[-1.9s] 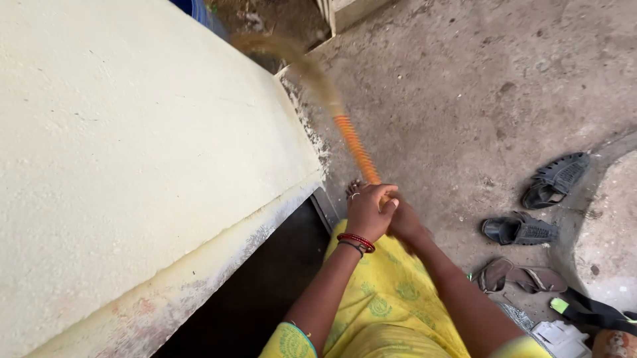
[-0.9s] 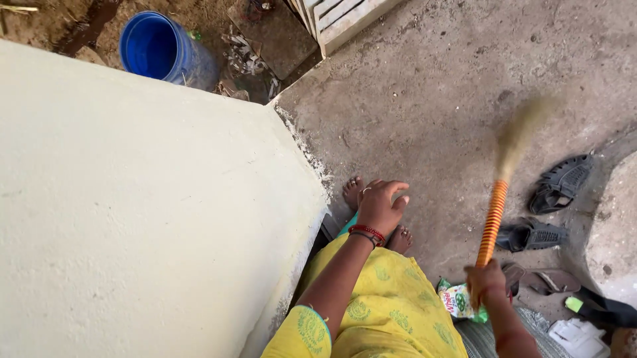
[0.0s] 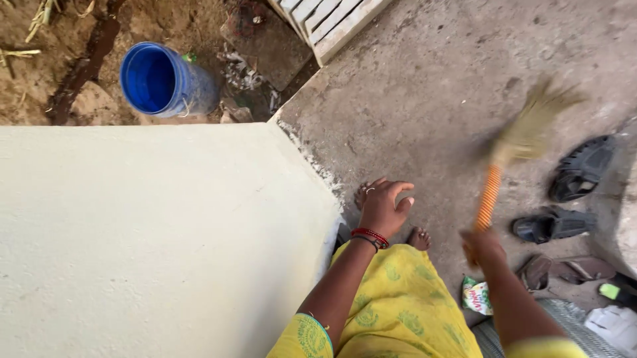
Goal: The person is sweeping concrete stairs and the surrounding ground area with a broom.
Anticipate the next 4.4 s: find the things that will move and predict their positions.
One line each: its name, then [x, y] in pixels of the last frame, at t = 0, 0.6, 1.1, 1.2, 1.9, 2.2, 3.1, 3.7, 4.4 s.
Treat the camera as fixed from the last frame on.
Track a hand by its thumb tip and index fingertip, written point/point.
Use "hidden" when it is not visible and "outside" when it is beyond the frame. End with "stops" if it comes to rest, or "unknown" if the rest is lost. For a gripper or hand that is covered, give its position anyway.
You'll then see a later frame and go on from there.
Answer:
grass broom with orange striped handle: [495, 169] [459, 144] [366, 131] [334, 139] [482, 96] [565, 115] outside [435, 64] [484, 41]
left hand: [410, 200]/[410, 186] [404, 180]/[405, 167] [425, 183]/[424, 170] [437, 169]/[437, 157] [512, 161]/[517, 146] [540, 134]/[544, 119] outside outside outside
right hand: [461, 233]/[467, 243] [485, 269]/[503, 250] [395, 200]/[395, 193] [399, 199]/[400, 195] [460, 175]/[463, 178] [485, 190]/[493, 195] [589, 88]/[590, 92] [558, 101]/[532, 91] [608, 110]/[583, 89]

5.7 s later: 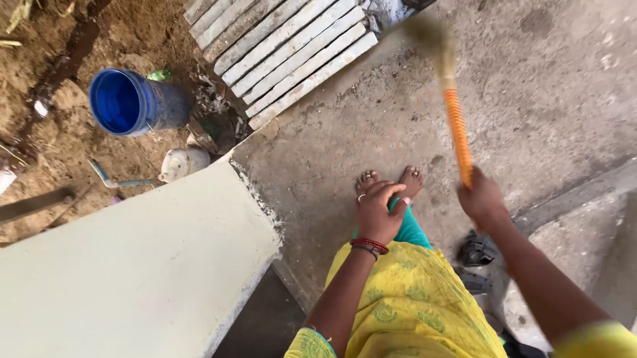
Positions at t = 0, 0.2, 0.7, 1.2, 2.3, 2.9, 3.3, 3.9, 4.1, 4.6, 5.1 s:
grass broom with orange striped handle: [450, 92] [419, 148] [409, 103] [369, 178] [451, 126] [498, 82] [321, 197] [337, 178] [329, 169] [423, 144] [507, 53]
left hand: [406, 201]/[402, 188] [421, 196]/[417, 185] [417, 200]/[412, 189] [444, 194]/[439, 183] [481, 172]/[476, 162] [457, 186]/[452, 174] [415, 203]/[408, 192] [379, 211]/[375, 200] [382, 204]/[379, 189] [438, 152]/[436, 138] [427, 154]/[428, 141]
right hand: [462, 183]/[474, 169] [479, 263]/[479, 238] [431, 178]/[436, 170] [455, 242]/[446, 213] [524, 235]/[523, 204] [537, 186]/[546, 166] [394, 236]/[394, 231] [436, 270]/[433, 241] [409, 220]/[407, 210] [492, 221]/[488, 198] [448, 174]/[442, 185]

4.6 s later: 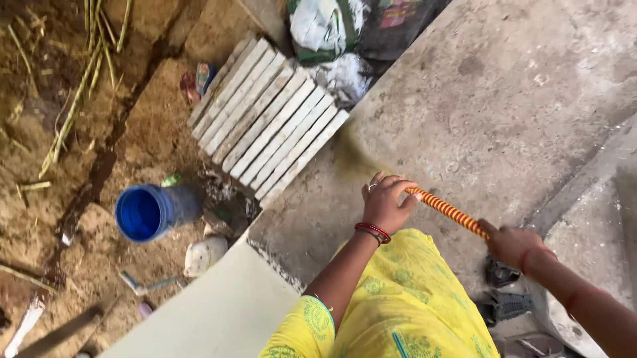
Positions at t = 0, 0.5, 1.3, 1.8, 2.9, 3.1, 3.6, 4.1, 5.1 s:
grass broom with orange striped handle: [410, 190] [449, 108] [445, 183] [380, 122] [527, 191] [470, 150] [519, 206] [542, 191] [577, 218]
left hand: [419, 198]/[414, 187] [412, 202]/[410, 191] [369, 184]/[371, 175] [389, 172]/[389, 165] [477, 139]/[475, 127] [479, 142]/[477, 131] [516, 156]/[518, 147] [533, 144]/[534, 136] outside
right hand: [490, 241]/[480, 222] [438, 210]/[437, 220] [391, 268]/[408, 264] [386, 211]/[394, 201] [451, 247]/[462, 250] [433, 217]/[434, 217] [433, 244]/[441, 250] [458, 230]/[467, 238] [516, 264]/[525, 270]

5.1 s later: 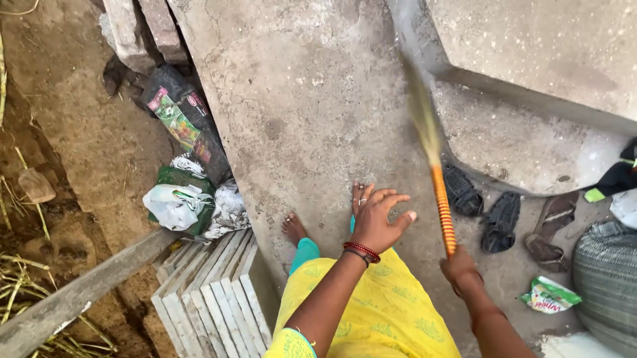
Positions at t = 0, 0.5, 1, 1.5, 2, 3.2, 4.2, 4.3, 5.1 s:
grass broom with orange striped handle: [436, 168] [428, 172] [386, 115] [353, 78] [379, 126] [346, 159] [204, 230] [206, 222] [269, 197]
left hand: [414, 216]/[407, 199] [425, 198]/[418, 180] [397, 170]/[388, 156] [368, 151]/[358, 138] [339, 162]/[329, 151] [258, 234]/[252, 222] [238, 254]/[230, 244] [236, 257]/[228, 246] [226, 264]/[219, 253]
right hand: [439, 256]/[451, 247] [436, 253]/[447, 243] [407, 188]/[416, 183] [380, 151]/[391, 145] [384, 200]/[392, 199] [355, 241]/[359, 240] [279, 251]/[275, 255] [289, 268]/[285, 254] [329, 261]/[329, 245]

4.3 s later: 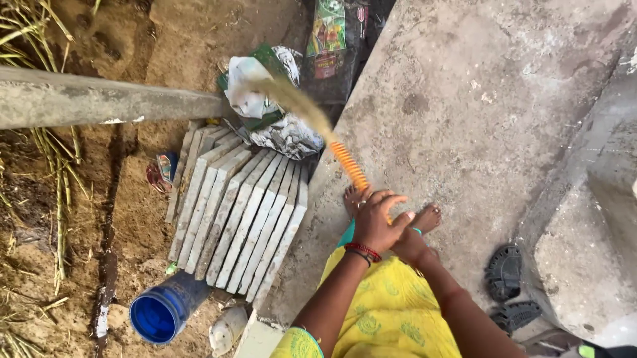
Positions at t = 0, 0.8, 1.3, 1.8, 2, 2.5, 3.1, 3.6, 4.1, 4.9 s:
grass broom with orange striped handle: [335, 145] [382, 164] [448, 131] [345, 111] [459, 101] [383, 60] [502, 53] [563, 74] outside outside
left hand: [411, 216]/[404, 199] [395, 214]/[390, 199] [407, 206]/[402, 191] [433, 171]/[427, 154] [466, 145]/[461, 129] [503, 106]/[496, 90] [552, 58]/[544, 44] [566, 13]/[560, 1] outside outside
right hand: [384, 244]/[386, 229] [397, 258]/[402, 244] [436, 239]/[447, 230] [400, 194]/[407, 180] [459, 210]/[471, 202] [437, 147]/[435, 137] [487, 136]/[489, 141] [513, 172]/[522, 178] [480, 111]/[484, 102] [519, 52]/[529, 48]

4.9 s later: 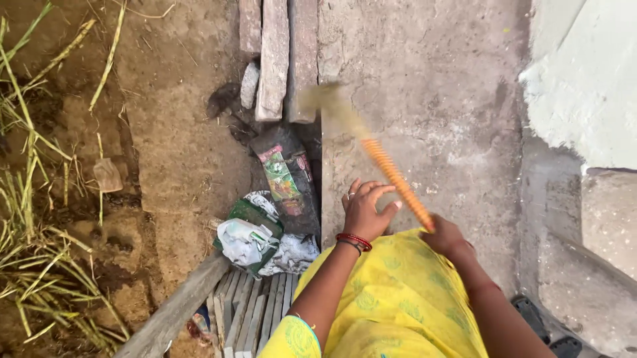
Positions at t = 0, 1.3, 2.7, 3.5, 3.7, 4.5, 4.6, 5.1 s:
grass broom with orange striped handle: [367, 142] [489, 6] outside outside [429, 72] [437, 39] [431, 17] outside
left hand: [399, 208]/[393, 192] [497, 75]/[487, 64] outside outside outside outside outside outside
right hand: [420, 236]/[428, 220] [462, 115]/[461, 122] outside outside outside outside outside outside

